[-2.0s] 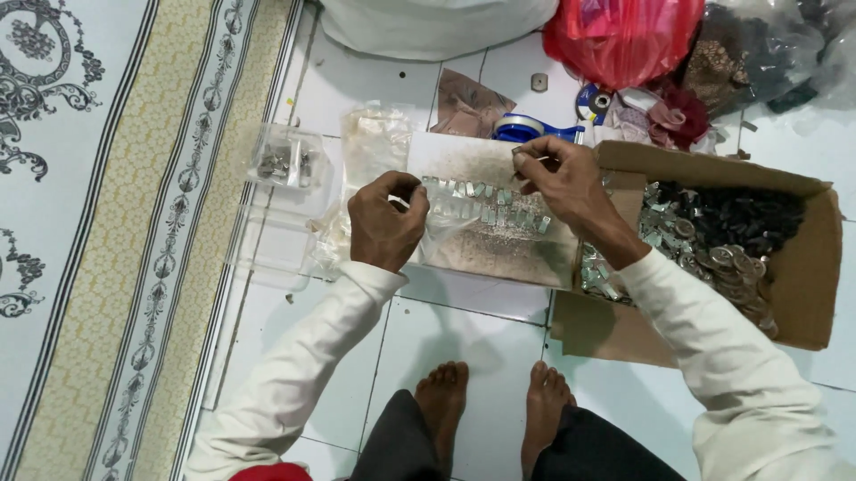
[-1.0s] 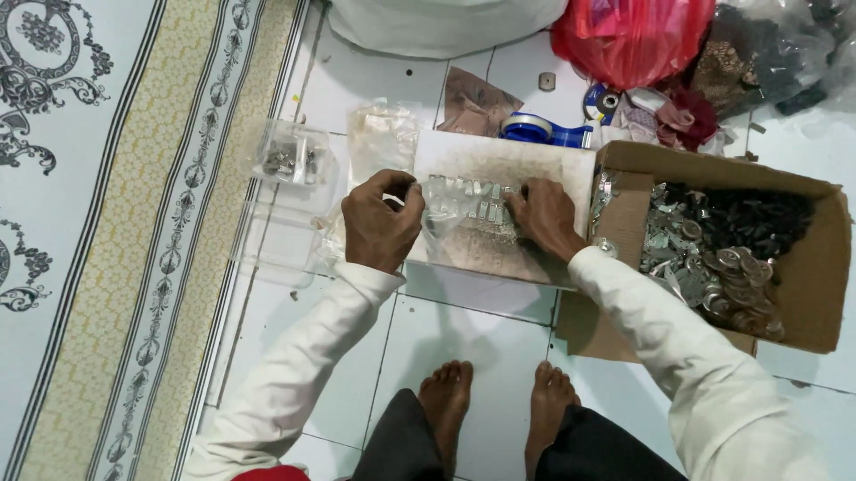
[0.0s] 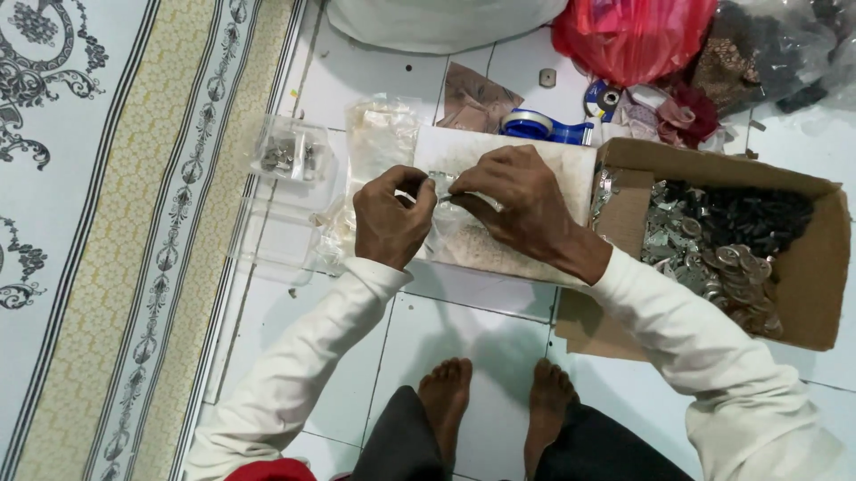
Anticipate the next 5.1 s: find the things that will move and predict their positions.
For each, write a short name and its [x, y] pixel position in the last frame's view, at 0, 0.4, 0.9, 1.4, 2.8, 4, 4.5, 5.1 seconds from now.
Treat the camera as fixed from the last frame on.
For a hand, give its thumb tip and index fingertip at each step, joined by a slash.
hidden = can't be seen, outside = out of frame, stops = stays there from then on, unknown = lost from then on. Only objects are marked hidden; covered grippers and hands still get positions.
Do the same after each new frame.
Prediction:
small stack of metal clips: [473, 184] [473, 184] [483, 181] [474, 183] [461, 178] [457, 178] stops
left hand: [429, 182]/[429, 181] [417, 179]/[418, 180] [417, 182]/[420, 182] [417, 182]/[420, 182] [397, 181]/[399, 181] stops
right hand: [461, 192]/[455, 190] [497, 174]/[505, 176] [481, 186]/[487, 176] [481, 188]/[484, 183] [458, 192]/[472, 189] [454, 188]/[469, 174] [456, 186]/[465, 172] [459, 185]/[465, 180]

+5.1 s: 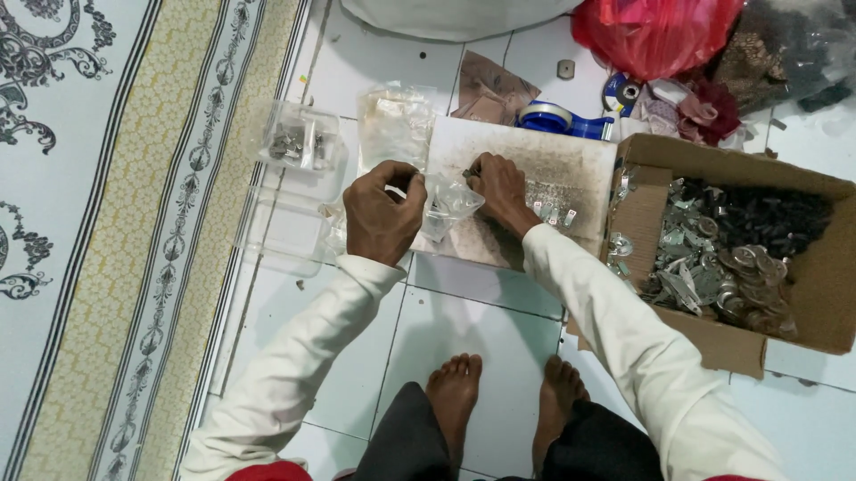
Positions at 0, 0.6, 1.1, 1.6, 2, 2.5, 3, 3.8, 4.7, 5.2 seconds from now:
clear plastic bag: [449, 204] [456, 202] [454, 203] [467, 206] [466, 204] [465, 205] [465, 207] [470, 206] [468, 217] [471, 204]
small stack of metal clips: [469, 172] [487, 124] hidden hidden hidden hidden hidden hidden hidden hidden
small stack of metal clips: [563, 215] [563, 215] [565, 216] [566, 216] [563, 207] [565, 207] [561, 206] [558, 159] [473, 209] hidden
left hand: [417, 177]/[418, 176] [425, 179]/[428, 177] [428, 177]/[430, 176] [439, 180]/[441, 181] [436, 182]/[437, 181] [436, 183]/[437, 181] [436, 183]/[437, 181] [442, 183]/[443, 182] [455, 185]/[455, 183] [441, 181]/[442, 179]
right hand: [471, 178]/[478, 173] [487, 137]/[489, 118] [457, 176]/[453, 168] [555, 221]/[565, 217] [547, 216]/[564, 201] [549, 214]/[567, 203] [560, 216]/[562, 206] [561, 158]/[554, 159] [481, 206]/[476, 207] [535, 161]/[525, 158]

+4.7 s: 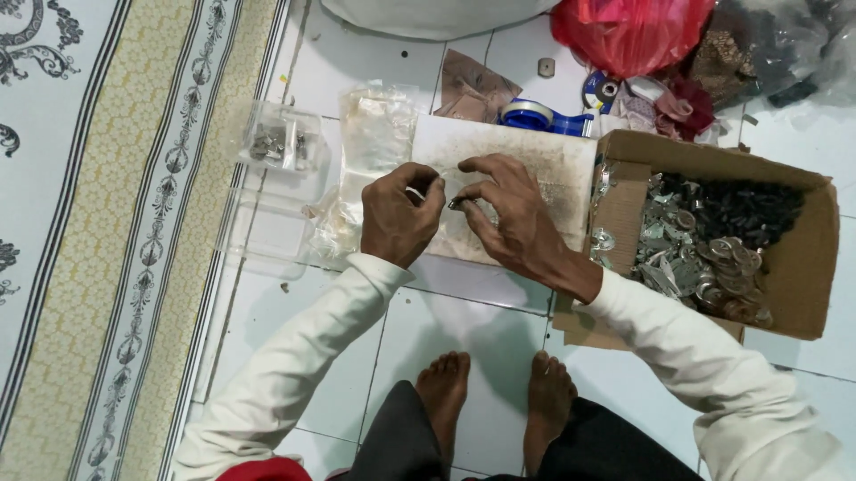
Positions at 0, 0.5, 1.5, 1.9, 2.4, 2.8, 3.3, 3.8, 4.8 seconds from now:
small stack of metal clips: [515, 205] [515, 205] [523, 203] [531, 204] [527, 204] [527, 193] [461, 204] hidden hidden
right hand: [465, 201]/[459, 203] [517, 157]/[507, 154] [514, 214]/[529, 191] [528, 211]/[533, 204] [525, 213]/[531, 203] [527, 206]/[527, 199] [476, 206]/[469, 203] [494, 197]/[499, 186] [481, 206]/[492, 190]

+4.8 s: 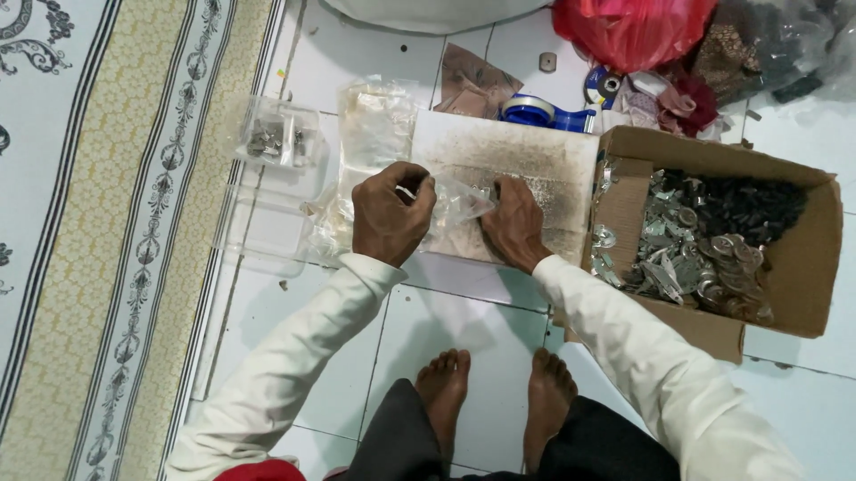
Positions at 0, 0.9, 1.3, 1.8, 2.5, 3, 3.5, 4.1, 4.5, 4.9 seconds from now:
clear plastic bag: [457, 204] [455, 206] [458, 206] [442, 210] [430, 202] [439, 204] [443, 203] [451, 199] [439, 216] [464, 221]
small stack of metal clips: [494, 191] [483, 193] [507, 144] hidden hidden hidden hidden hidden hidden hidden
small stack of metal clips: hidden hidden hidden hidden hidden [471, 191] [475, 192] [466, 159] hidden hidden
left hand: [427, 180]/[429, 180] [426, 182]/[426, 180] [428, 181]/[430, 179] [420, 177]/[421, 177] [400, 177]/[402, 177] [413, 182]/[413, 182] [414, 180]/[416, 180] [421, 180]/[424, 179] [418, 178]/[419, 171] [442, 196]/[440, 173]
right hand: [480, 205]/[492, 188] [485, 205]/[479, 197] [506, 152]/[509, 139] [447, 182]/[443, 176] [434, 194]/[450, 177] [476, 208]/[475, 184] [480, 206]/[472, 195] [461, 176]/[466, 158] [444, 191]/[442, 185] [486, 205]/[479, 207]

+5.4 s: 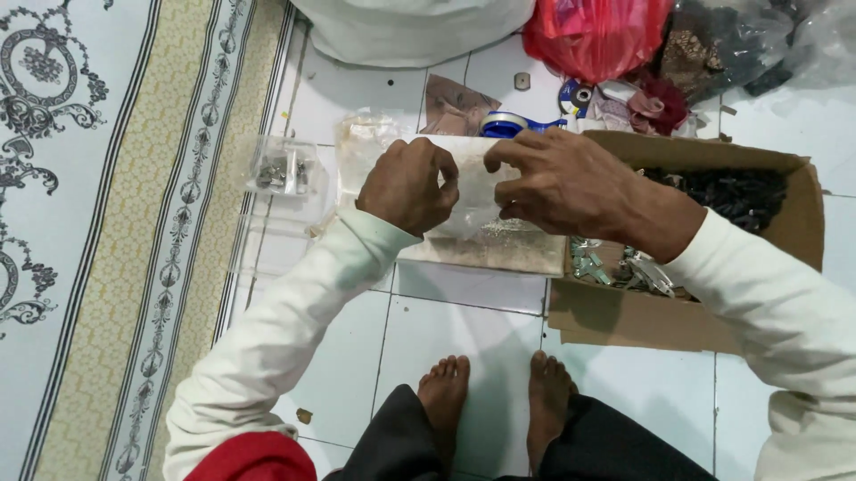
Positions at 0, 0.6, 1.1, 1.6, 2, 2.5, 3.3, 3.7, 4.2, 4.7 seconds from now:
clear plastic bag: [473, 203] [507, 189] [516, 174] [492, 178] [489, 208] [484, 227] [486, 222] [485, 225] [487, 203] [489, 204]
left hand: [445, 181]/[454, 180] [476, 161]/[476, 161] [498, 140]/[496, 142] [474, 216]/[485, 212] [482, 271]/[486, 252] [480, 215]/[481, 184] [452, 251]/[470, 225] [455, 267]/[464, 247] [463, 236]/[450, 240] [469, 242]/[454, 241]
right hand: [499, 213]/[507, 203] [541, 170]/[532, 165] [556, 123]/[549, 72] [527, 213]/[512, 191] [495, 272]/[486, 243] [482, 224]/[484, 190] [525, 247]/[504, 219] [509, 276]/[494, 242] [513, 238]/[520, 243] [512, 243]/[523, 233]

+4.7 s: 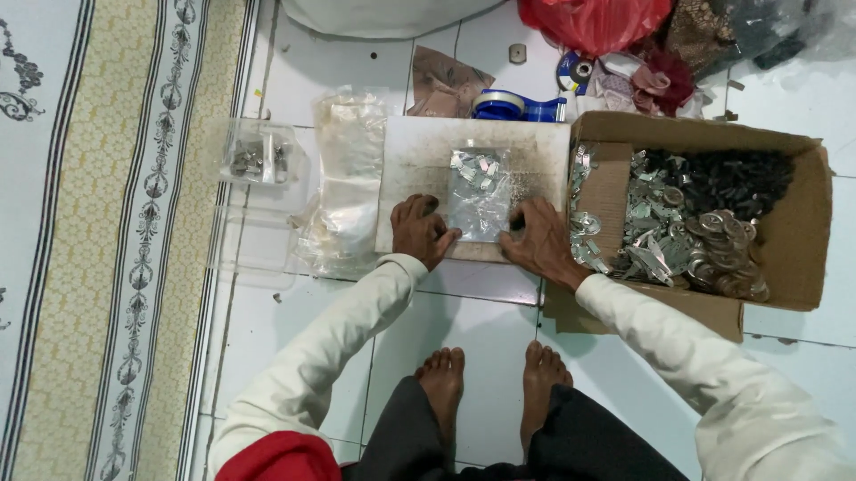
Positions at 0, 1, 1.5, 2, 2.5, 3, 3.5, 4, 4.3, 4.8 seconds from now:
clear plastic bag: [479, 192] [477, 188] [477, 189] [476, 187] [477, 184] [477, 182] [476, 180] stops
left hand: [459, 232]/[443, 231] [463, 235]/[466, 228] [453, 224]/[456, 213] [466, 232]/[466, 228] [466, 225]/[463, 220] [461, 208]/[462, 202] [462, 220]/[467, 214] [461, 200]/[461, 192] [464, 198]/[458, 189] [474, 210]/[477, 204]
right hand: [503, 234]/[515, 223] [493, 233]/[495, 230] [499, 224]/[494, 218] [492, 232]/[497, 223] [494, 224]/[499, 222] [497, 212]/[493, 203] [495, 221]/[495, 214] [500, 200]/[498, 198] [499, 193]/[503, 193] [500, 190]/[505, 189]

